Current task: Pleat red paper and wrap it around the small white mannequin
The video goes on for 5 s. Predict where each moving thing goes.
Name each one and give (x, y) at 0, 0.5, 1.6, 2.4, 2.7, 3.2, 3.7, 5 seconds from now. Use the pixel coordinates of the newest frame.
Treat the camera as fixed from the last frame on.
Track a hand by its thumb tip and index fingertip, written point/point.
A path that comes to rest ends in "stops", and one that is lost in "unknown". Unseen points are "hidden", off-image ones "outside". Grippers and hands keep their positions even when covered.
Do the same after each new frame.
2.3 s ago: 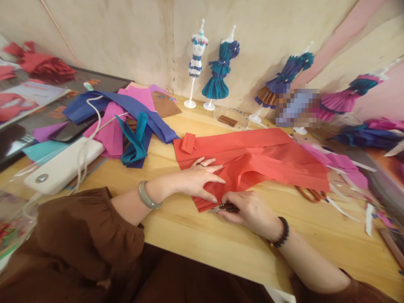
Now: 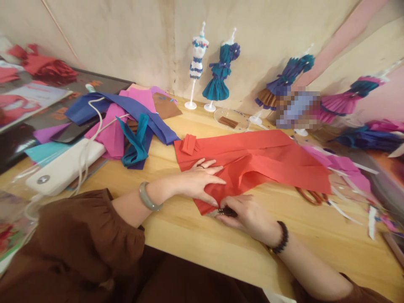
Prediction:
black thread snips: (223, 212) (221, 213) (221, 217) (267, 225) (320, 225) (365, 244) stops
large red paper sheet: (247, 158) (248, 160) (250, 160) (223, 158) (219, 158) (224, 167) (217, 171) (204, 142)
left hand: (219, 209)/(226, 184) (219, 207)/(226, 184) (218, 207)/(225, 184) (191, 196)/(207, 179) (193, 191)/(202, 176) (186, 161)/(189, 154) (178, 143)/(177, 133) (145, 121)/(155, 117)
right hand: (217, 214)/(224, 214) (215, 214)/(223, 215) (215, 218)/(220, 216) (254, 219)/(248, 214) (316, 224)/(308, 227) (300, 172)/(290, 171) (261, 140)/(246, 130) (230, 142)/(228, 138)

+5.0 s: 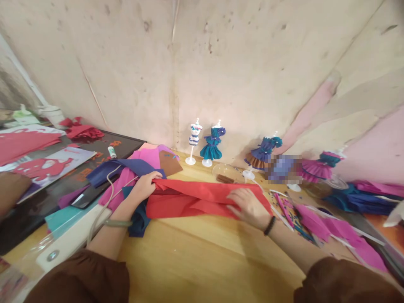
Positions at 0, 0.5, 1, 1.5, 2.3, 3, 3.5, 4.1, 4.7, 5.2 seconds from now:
long red paper strip: hidden (234, 209) (232, 213) outside (237, 297) (264, 296) (260, 278) (246, 272) (234, 264) (230, 260)
left hand: (154, 184)/(162, 178) (153, 184)/(163, 177) (152, 187)/(164, 182) (156, 193)/(168, 186) (188, 238)/(205, 215) (170, 241)/(182, 230) (153, 234)/(166, 216) (159, 239)/(164, 213) (153, 238)/(153, 206) (206, 275)/(204, 243)
right hand: (228, 204)/(226, 199) (206, 210)/(205, 213) (194, 212)/(193, 212) (254, 274)/(242, 270) outside (293, 290)/(282, 277) (301, 280)/(302, 286) (306, 272)/(303, 270) (302, 264)/(298, 261) outside/(269, 279)

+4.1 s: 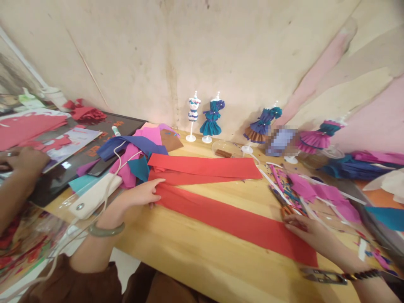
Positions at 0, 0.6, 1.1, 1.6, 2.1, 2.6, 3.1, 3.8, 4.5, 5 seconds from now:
long red paper strip: (234, 221) (224, 216) (222, 214) (233, 217) (238, 216) (240, 212) (240, 210) (235, 213) (209, 195) (230, 208)
small white mannequin: (193, 112) (193, 112) (193, 112) (193, 112) (193, 112) (193, 112) (193, 112) (193, 112) (190, 114) (211, 103)
left hand: (161, 198)/(165, 181) (156, 198)/(155, 175) (200, 223)/(199, 202) (214, 242)/(214, 213) (198, 228)/(198, 204) (200, 228)/(199, 205) (208, 196)/(207, 188) (207, 203)/(204, 194) (206, 188)/(205, 189) (195, 173)/(200, 179)
right hand: (286, 224)/(284, 223) (283, 218)/(280, 217) (256, 244)/(252, 227) (246, 235)/(244, 218) (228, 231)/(228, 211) (215, 236)/(215, 212) (215, 235)/(215, 210) (213, 207)/(205, 198) (191, 98)/(193, 103) (214, 80)/(215, 88)

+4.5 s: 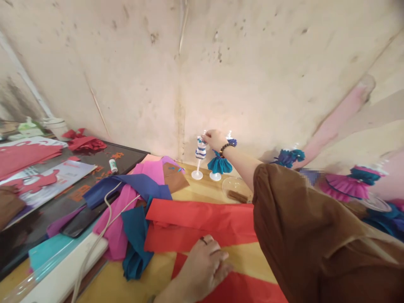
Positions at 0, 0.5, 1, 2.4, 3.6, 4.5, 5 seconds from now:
long red paper strip: (240, 286) outside outside outside outside outside outside
small white mannequin: (201, 150) (230, 146) hidden (290, 222) (272, 211) (217, 202) (230, 208)
left hand: (230, 263)/(227, 260) (214, 237)/(219, 243) (209, 231)/(212, 240) (225, 268)/(222, 267) (262, 237)/(260, 235) (216, 235)/(216, 227) (227, 247)/(224, 235)
right hand: (203, 135)/(204, 140) (237, 125)/(238, 133) unknown

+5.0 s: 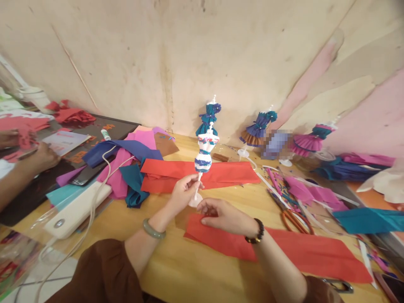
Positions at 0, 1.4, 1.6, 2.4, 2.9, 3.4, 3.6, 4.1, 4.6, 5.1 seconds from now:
long red paper strip: (275, 247) (280, 237) (279, 238) (279, 234) stops
small white mannequin: (205, 155) (206, 161) (209, 160) (211, 163) (215, 165) (217, 165) (217, 165) (219, 166) stops
left hand: (201, 183)/(201, 178) (215, 196)/(208, 184) (217, 196)/(209, 185) (206, 181)/(208, 186) (208, 184)/(209, 189) (209, 186)/(208, 191) stops
right hand: (203, 221)/(199, 215) (215, 186)/(214, 187) (216, 185)/(214, 189) (215, 188)/(213, 194) (213, 188)/(212, 191) (214, 187)/(215, 191) stops

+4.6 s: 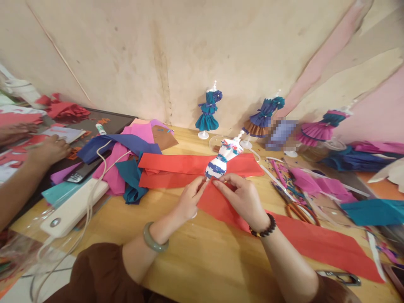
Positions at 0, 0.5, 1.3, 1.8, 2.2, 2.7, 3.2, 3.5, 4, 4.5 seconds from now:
small white mannequin: (221, 160) (222, 160) (222, 160) (222, 161) (221, 161) (220, 163) (214, 163) (214, 165) (210, 165) (209, 165)
left hand: (210, 183)/(212, 186) (209, 181)/(212, 187) (209, 182)/(213, 186) (207, 180)/(207, 190) (207, 180)/(208, 183) (210, 182)/(211, 176) (209, 184)/(207, 175) (209, 188)/(207, 172) (205, 187)/(203, 170) (205, 187)/(202, 168)
right hand: (216, 182)/(218, 187) (216, 182)/(218, 187) (217, 180)/(219, 187) (217, 180)/(220, 188) (216, 181)/(219, 189) (214, 184)/(217, 190) (214, 187)/(216, 191) (214, 188)/(216, 191) (214, 191)/(212, 190) (213, 192)/(210, 191)

